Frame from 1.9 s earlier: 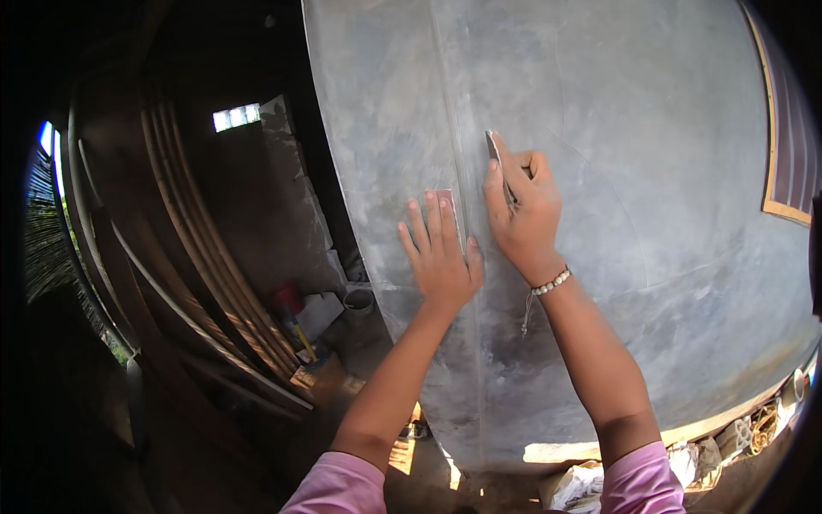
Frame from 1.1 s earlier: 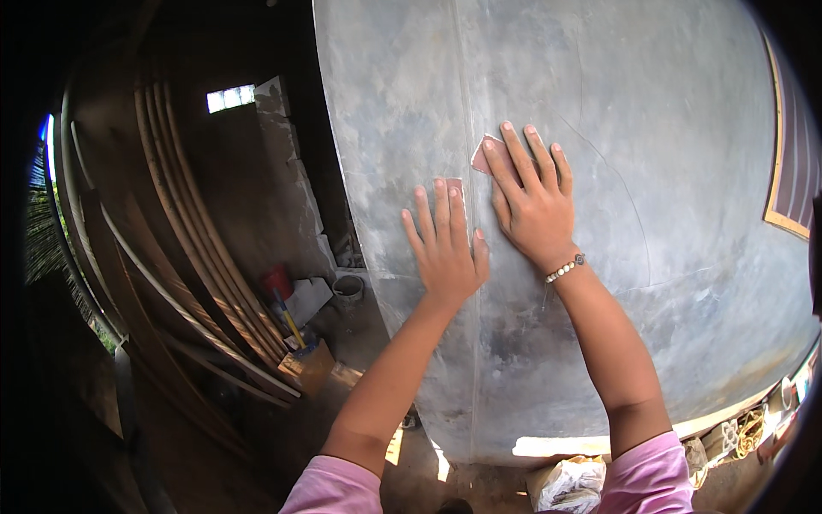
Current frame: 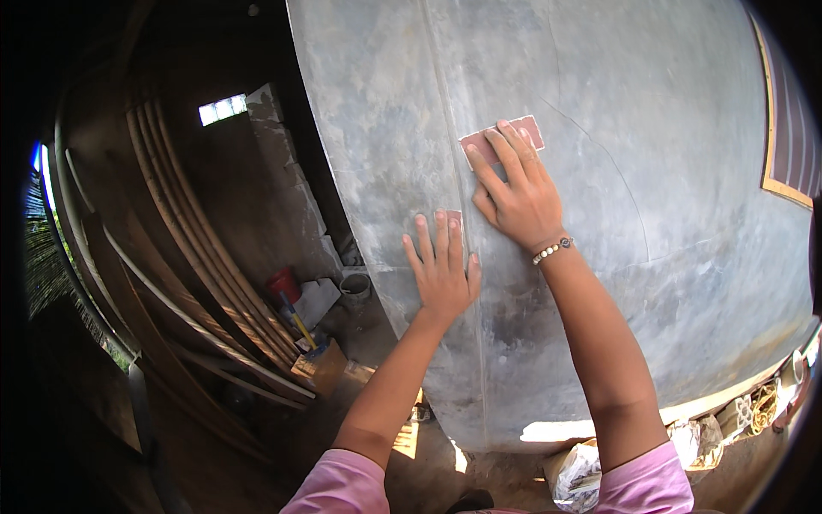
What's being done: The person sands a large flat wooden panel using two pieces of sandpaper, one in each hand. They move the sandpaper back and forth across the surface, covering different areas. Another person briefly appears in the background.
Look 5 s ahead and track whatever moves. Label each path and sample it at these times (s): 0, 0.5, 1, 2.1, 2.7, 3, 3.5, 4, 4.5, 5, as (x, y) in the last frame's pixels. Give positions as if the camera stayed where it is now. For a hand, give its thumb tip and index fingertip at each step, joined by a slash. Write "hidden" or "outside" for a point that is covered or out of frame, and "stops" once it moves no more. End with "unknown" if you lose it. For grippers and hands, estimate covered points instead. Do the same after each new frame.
narrow reddish-brown sandpaper piece: (452, 235) (452, 236) (453, 236) (447, 148) (447, 132) (442, 141) (446, 169) (435, 104) (432, 110) (410, 65)
left hand: (471, 255)/(450, 219) (472, 256)/(453, 220) (474, 257)/(454, 219) (448, 182)/(456, 129) (442, 160)/(458, 130) (447, 169)/(450, 138) (457, 187)/(448, 154) (444, 128)/(435, 100) (434, 134)/(437, 89) (422, 85)/(407, 41)
right hand: (489, 178)/(472, 148) (487, 189)/(472, 150) (485, 194)/(469, 152) (484, 193)/(471, 154) (485, 193)/(471, 153) (483, 195)/(471, 153) (485, 193)/(470, 155) (485, 195)/(469, 156) (487, 195)/(470, 156) (491, 194)/(475, 153)

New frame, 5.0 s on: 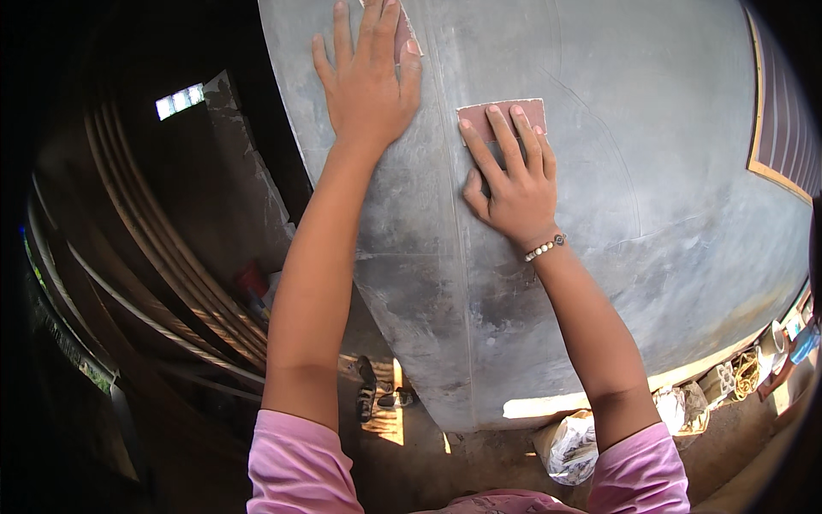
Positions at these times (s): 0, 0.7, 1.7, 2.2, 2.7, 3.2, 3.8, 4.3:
narrow reddish-brown sandpaper piece: (396, 28) (384, 33) (382, 39) stops
wider reddish-brown sandpaper piece: (502, 123) (507, 91) (500, 60) (496, 45) (488, 61) outside outside outside
left hand: (408, 50)/(394, 1) (409, 54)/(384, 5) (402, 63)/(384, 11) (406, 62)/(389, 16) (407, 67)/(387, 19) stops
right hand: (481, 170)/(464, 126) (488, 139)/(472, 92) (475, 8)/outside (487, 90)/(463, 44) (470, 107)/(453, 61) (496, 10)/outside (447, 38)/outside outside

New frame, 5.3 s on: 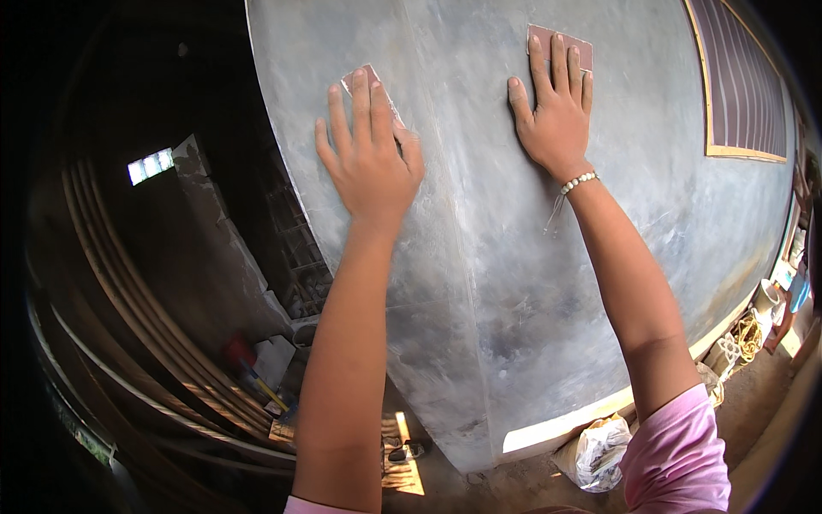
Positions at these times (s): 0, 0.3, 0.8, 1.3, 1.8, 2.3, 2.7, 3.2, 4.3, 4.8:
narrow reddish-brown sandpaper piece: (372, 103) (373, 104) (372, 102) (372, 102) (374, 102) (373, 101) (376, 102) (377, 103) (378, 113) (398, 129)
wider reddish-brown sandpaper piece: (560, 50) (557, 60) (555, 60) (557, 61) (548, 73) (513, 63) (483, 56) hidden (529, 342) (519, 340)
right hand: (513, 83)/(532, 39) (512, 101)/(532, 52) (511, 103)/(531, 54) (511, 104)/(528, 55) (507, 116)/(519, 68) (451, 10)/outside (456, 103)/(453, 59) outside (501, 369)/(507, 345) (498, 364)/(497, 340)

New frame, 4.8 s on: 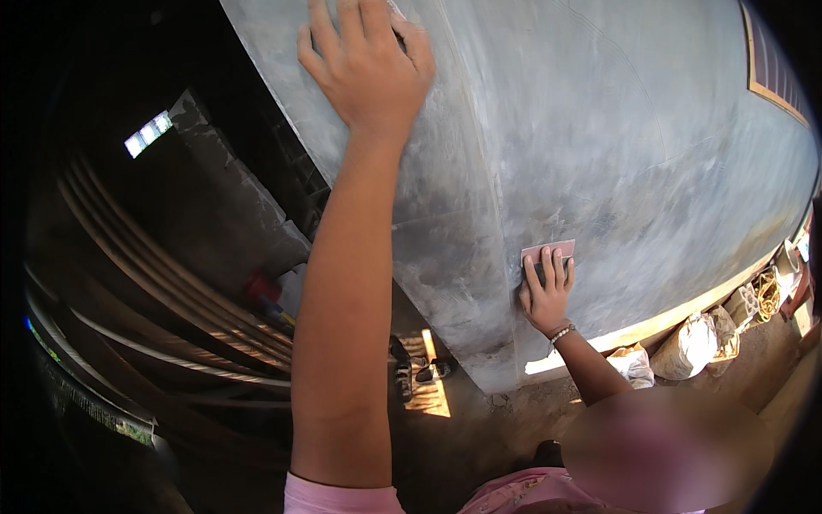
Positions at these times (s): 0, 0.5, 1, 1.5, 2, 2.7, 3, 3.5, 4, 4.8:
narrow reddish-brown sandpaper piece: (392, 13) hidden hidden hidden (390, 36) (387, 36) (386, 37) (383, 35) (412, 169) (430, 250)
wider reddish-brown sandpaper piece: (548, 256) (561, 210) (562, 215) (502, 227) (498, 212) (508, 260) (501, 235) (488, 218) (488, 232) (503, 264)
left hand: (392, 17)/outside (395, 12)/outside (393, 12)/outside (392, 8)/outside (377, 13)/outside (387, 19)/outside (382, 17)/outside (389, 20)/outside (437, 192)/(409, 152) (446, 259)/(430, 231)
right hand: (526, 281)/(525, 255) (554, 226)/(562, 205) (559, 228)/(570, 209) (508, 240)/(508, 221) (502, 228)/(501, 207) (511, 265)/(508, 248) (502, 248)/(502, 225) (481, 256)/(496, 218) (467, 287)/(495, 241) (493, 288)/(507, 251)

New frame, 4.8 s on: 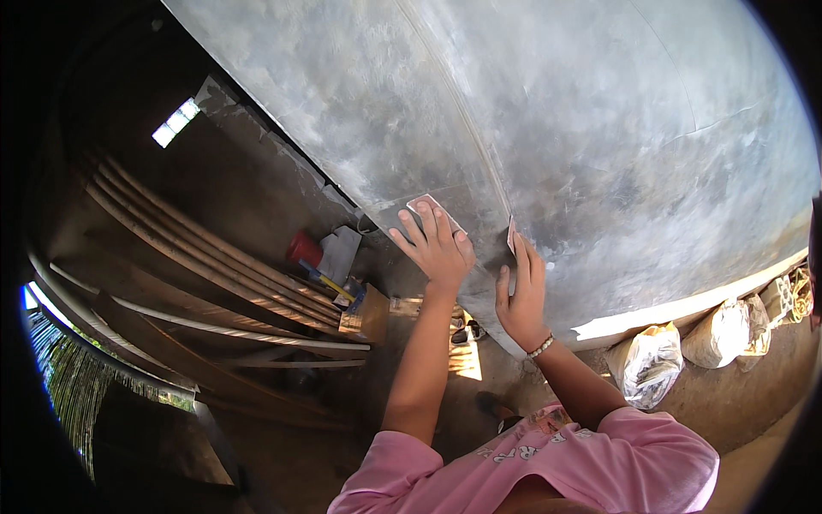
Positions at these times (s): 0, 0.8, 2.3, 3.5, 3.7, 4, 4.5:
narrow reddish-brown sandpaper piece: (437, 221) hidden (437, 227) (442, 146) (446, 147) (448, 150) (440, 153)
wider reddish-brown sandpaper piece: (512, 236) (496, 191) (510, 223) (520, 172) (519, 173) (512, 160) (518, 171)
right hand: (503, 261)/(516, 223) (510, 231)/(503, 194) (513, 240)/(500, 196) (513, 184)/(537, 166) (506, 187)/(532, 168) (507, 184)/(533, 171) (504, 186)/(524, 186)

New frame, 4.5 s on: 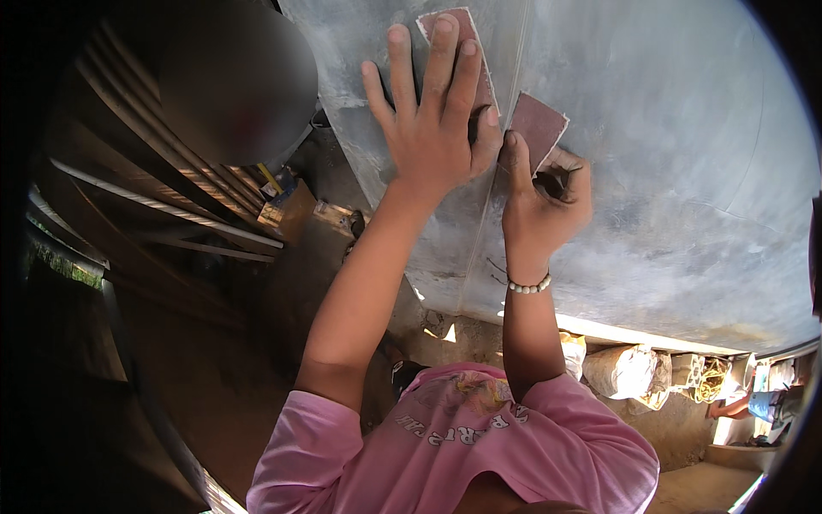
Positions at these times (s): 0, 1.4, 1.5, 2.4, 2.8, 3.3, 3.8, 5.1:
narrow reddish-brown sandpaper piece: (460, 64) (456, 84) (456, 91) (491, 25) outside outside outside outside
wider reddish-brown sandpaper piece: (534, 132) (519, 174) (505, 215) (514, 318) (526, 269) (506, 91) (481, 216) (626, 155)
left hand: (488, 108)/(469, 39) (484, 124)/(463, 64) (482, 129)/(463, 71) (492, 71)/(514, 5) unknown
right hand: (510, 140)/(534, 152) (503, 177)/(517, 189) (493, 213)/(506, 226) (508, 320)/(516, 325) (520, 276)/(527, 277) (488, 132)/(517, 102) (472, 234)/(490, 212) (604, 163)/(646, 161)

